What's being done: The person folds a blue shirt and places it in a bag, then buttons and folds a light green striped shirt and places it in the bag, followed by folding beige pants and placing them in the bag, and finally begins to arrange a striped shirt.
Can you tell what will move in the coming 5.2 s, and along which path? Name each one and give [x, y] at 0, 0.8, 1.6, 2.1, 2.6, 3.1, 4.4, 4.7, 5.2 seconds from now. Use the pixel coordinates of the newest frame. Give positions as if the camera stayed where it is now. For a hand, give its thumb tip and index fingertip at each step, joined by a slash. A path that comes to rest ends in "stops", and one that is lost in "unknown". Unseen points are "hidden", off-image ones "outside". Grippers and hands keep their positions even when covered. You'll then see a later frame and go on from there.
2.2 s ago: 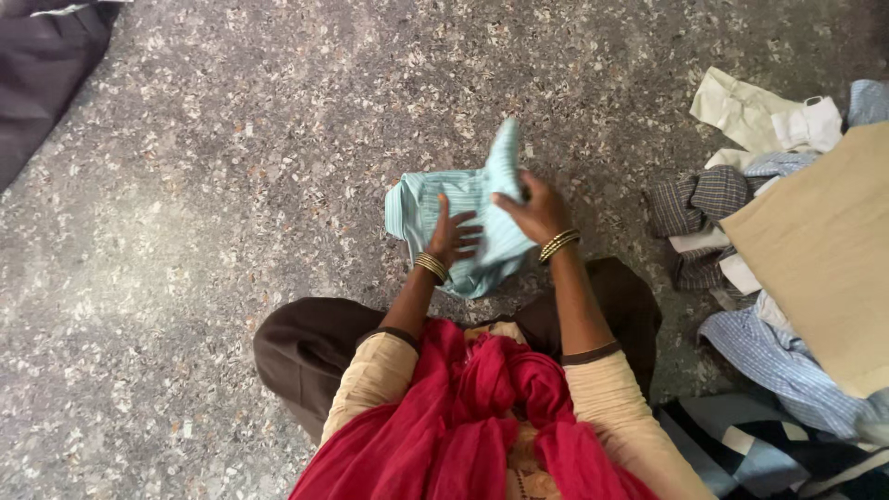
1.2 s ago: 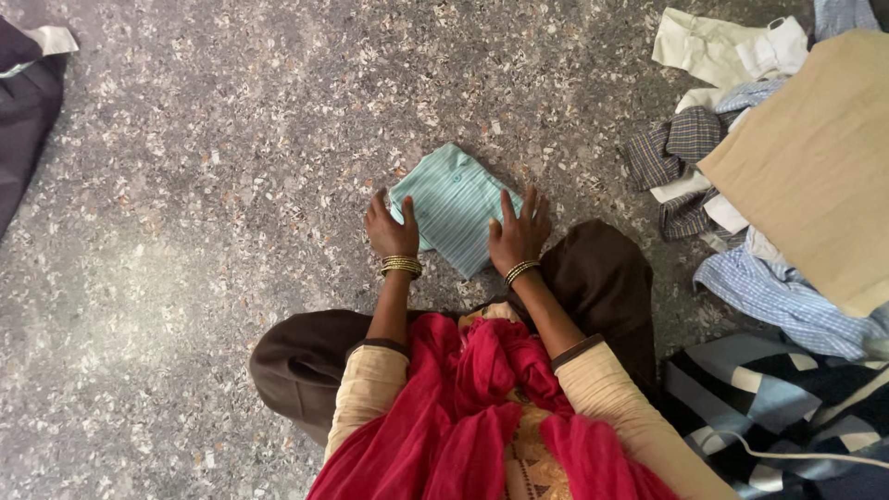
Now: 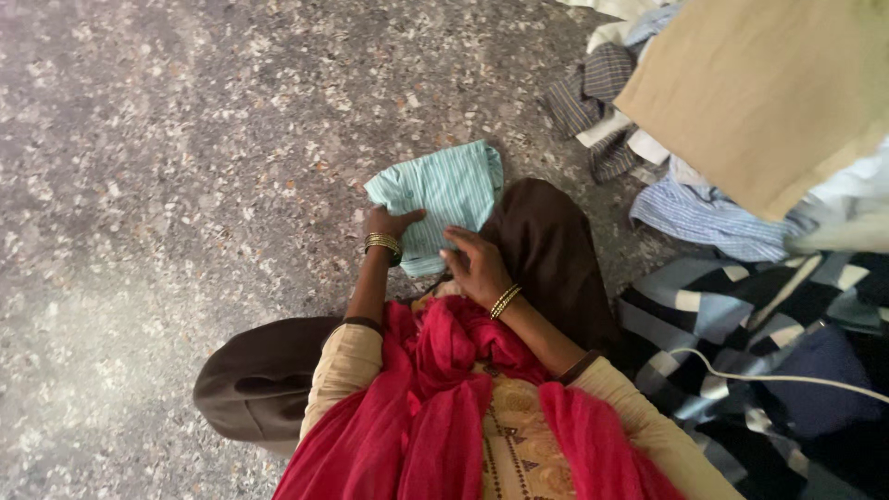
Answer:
light green striped shirt: [436, 203] [635, 150] [792, 420] [785, 333] [798, 347] [806, 360] [819, 368] stops
beige pants: [757, 97] [757, 97] [757, 97] [757, 97] [757, 97] [757, 97] [694, 71] [700, 47] [575, 133]
black and blue checkered bag: [757, 368] [757, 368] [757, 368] [757, 368] [778, 381] [835, 412] [733, 326] stops
left hand: [421, 217]/[385, 212] [622, 175]/[614, 151] [781, 384]/[765, 373] [766, 328]/[754, 274] [759, 331]/[773, 284] [773, 410]/[781, 403] [756, 207]/[815, 161] [703, 151]/[688, 142] [539, 309]/[553, 271]
right hand: [444, 253]/[447, 233] outside/[822, 479] [882, 452]/[888, 435] [802, 347]/[836, 357] [779, 395]/[755, 403] [708, 345]/[736, 304] [681, 474]/[671, 483] [743, 347]/[720, 317] [588, 189]/[601, 162]

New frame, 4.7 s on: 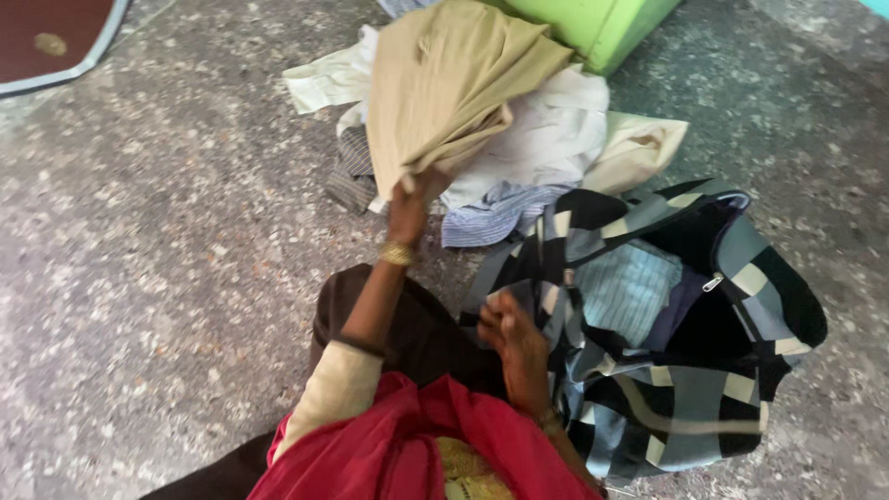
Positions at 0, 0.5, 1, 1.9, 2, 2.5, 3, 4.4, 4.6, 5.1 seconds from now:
beige pants: [447, 86] [331, 233] [197, 362] [183, 368] [157, 374] [106, 426] [132, 416] [164, 399] [177, 410] [142, 468]
left hand: [425, 179]/[421, 174] [350, 374]/[344, 335] [159, 414]/[163, 420] [127, 412]/[142, 403] [68, 446]/[83, 432] outside outside outside outside outside
right hand: [514, 321]/[506, 301] [305, 266]/[309, 239] [271, 426]/[245, 401] [239, 294]/[240, 287] [240, 250]/[237, 249] [212, 321]/[212, 288] [244, 299]/[244, 295] [247, 343]/[237, 327] [266, 309]/[265, 306] [257, 322]/[250, 294]

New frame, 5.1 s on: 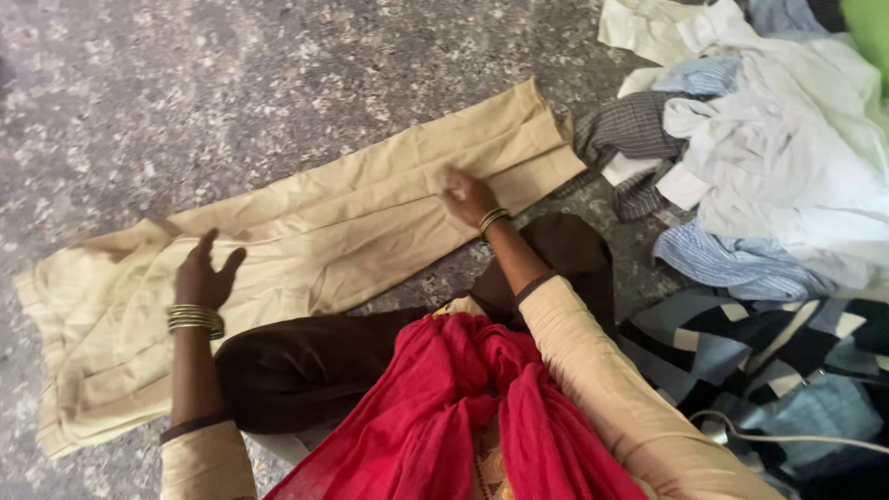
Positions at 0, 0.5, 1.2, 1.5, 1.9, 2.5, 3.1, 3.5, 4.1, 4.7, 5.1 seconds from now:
beige pants: [313, 250] [321, 229] [305, 243] [311, 250] [312, 227] [312, 227] [312, 227] [306, 237] [300, 243] [324, 231] [318, 218]
dark gray striped shirt: [628, 139] [636, 118] [625, 134] [638, 128] [663, 133] [647, 144] [713, 106] [719, 102] stops
left hand: [251, 256]/[222, 234] [385, 264]/[371, 222] [371, 248]/[354, 219] [366, 251]/[342, 211] [373, 253]/[341, 203] [371, 243]/[334, 199] [377, 234]/[346, 192] [398, 252]/[382, 227] [328, 214]/[344, 212] [418, 194]/[387, 167] [429, 190]/[404, 166]
right hand: [447, 191]/[458, 164] [622, 149]/[623, 139] [517, 123]/[515, 114] [544, 131]/[564, 96] [605, 149]/[615, 145] [515, 157]/[514, 159] [821, 67]/outside [537, 170]/[549, 152] [401, 192]/[413, 167] [429, 174]/[436, 137] [491, 104]/[526, 77]

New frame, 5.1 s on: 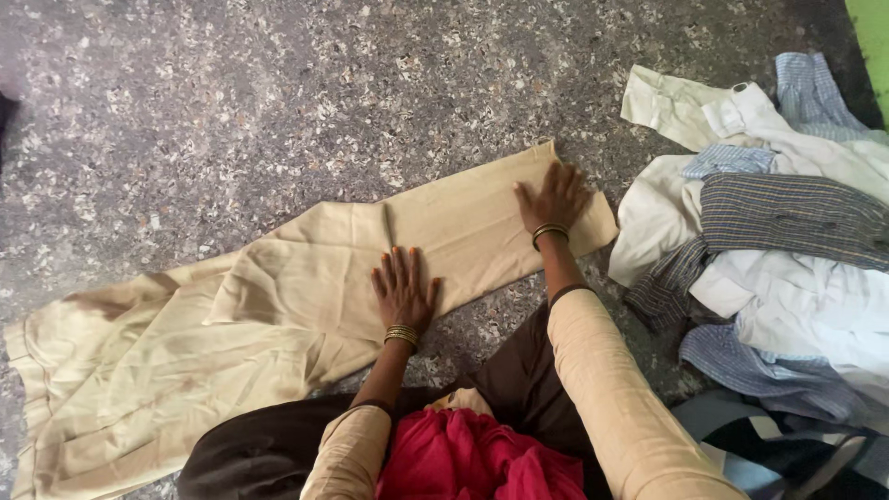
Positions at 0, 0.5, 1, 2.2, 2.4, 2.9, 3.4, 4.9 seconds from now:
beige pants: [313, 299] [290, 290] [295, 304] [317, 307] [328, 297] [352, 297] [372, 299] [337, 291]
left hand: [437, 279]/[413, 248] [319, 267]/[266, 278] [389, 258]/[391, 244] [217, 403]/[175, 381] [233, 408]/[204, 386] [183, 346]/[148, 323] [132, 313]/[124, 313] [285, 302]/[251, 270]
right hand: [513, 187]/[553, 162] [560, 211]/[596, 188] [497, 242]/[515, 209] [526, 252]/[537, 225] [552, 241]/[574, 220] [518, 238]/[510, 211] [532, 245]/[529, 224] [512, 179]/[513, 149]

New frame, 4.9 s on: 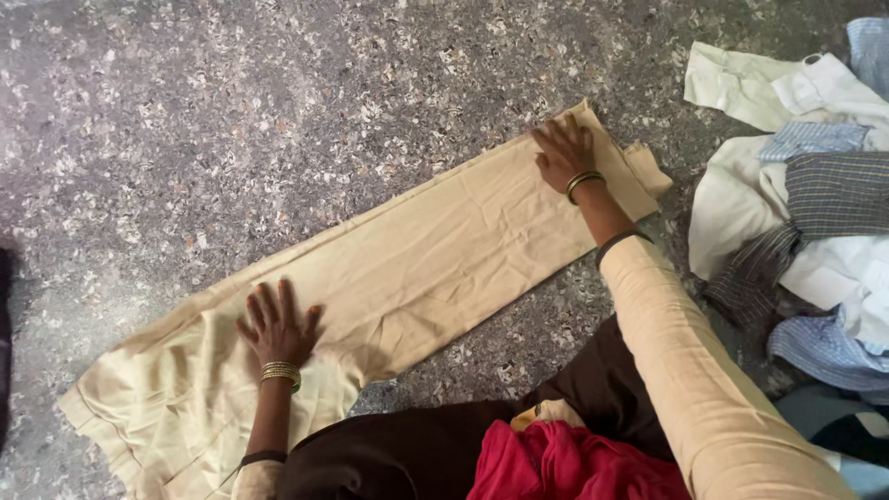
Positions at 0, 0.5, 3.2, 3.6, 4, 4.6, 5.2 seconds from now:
beige pants: [368, 292] [371, 316] [418, 303] [435, 295] [420, 299] [411, 304] [381, 295]
left hand: [318, 308]/[281, 279] [197, 468]/outside [160, 430]/[106, 458] [168, 368]/[129, 399] [101, 385]/[80, 403] [298, 298]/[287, 297] [370, 299]/[329, 273]
right hand: [537, 157]/[535, 126] [568, 204]/[609, 170] unknown

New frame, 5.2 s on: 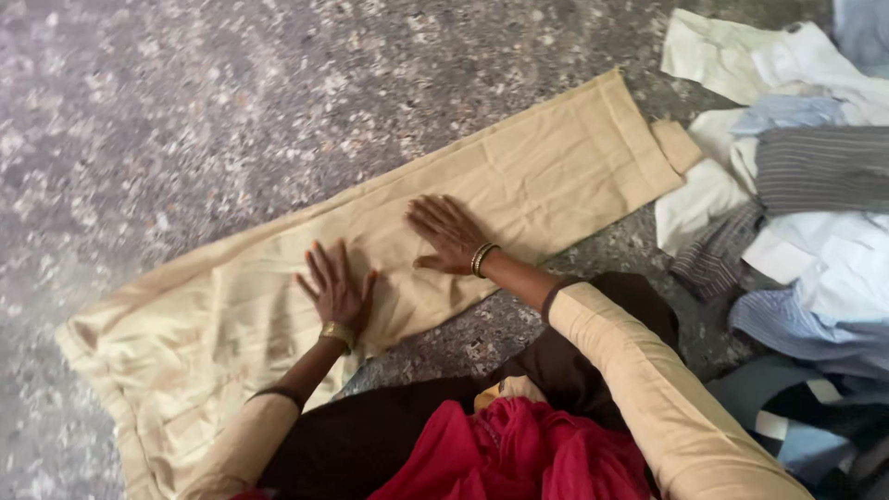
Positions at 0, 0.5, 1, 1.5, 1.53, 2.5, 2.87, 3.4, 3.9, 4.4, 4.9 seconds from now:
beige pants: [382, 264] [400, 230] [399, 254] [397, 261] [397, 261] [371, 252] [346, 275] [321, 282] [334, 296] [310, 290] [358, 301]
left hand: [370, 268]/[330, 237] [346, 246]/[313, 217] [309, 233]/[306, 226] [289, 226]/[291, 227] [290, 226]/[291, 226] [449, 256]/[413, 215] [495, 279]/[469, 235] [413, 228]/[397, 224] [431, 237]/[417, 231] [371, 241]/[384, 249] [412, 249]/[426, 254]
right hand: [415, 259]/[412, 207] [622, 123]/[652, 91] [582, 111]/[580, 110] [583, 103]/[587, 101] [583, 102]/[588, 99] [632, 140]/[667, 116] [576, 130]/[587, 100] [524, 202]/[555, 175] [528, 217]/[534, 196] [473, 268]/[491, 240] [476, 290]/[478, 251]

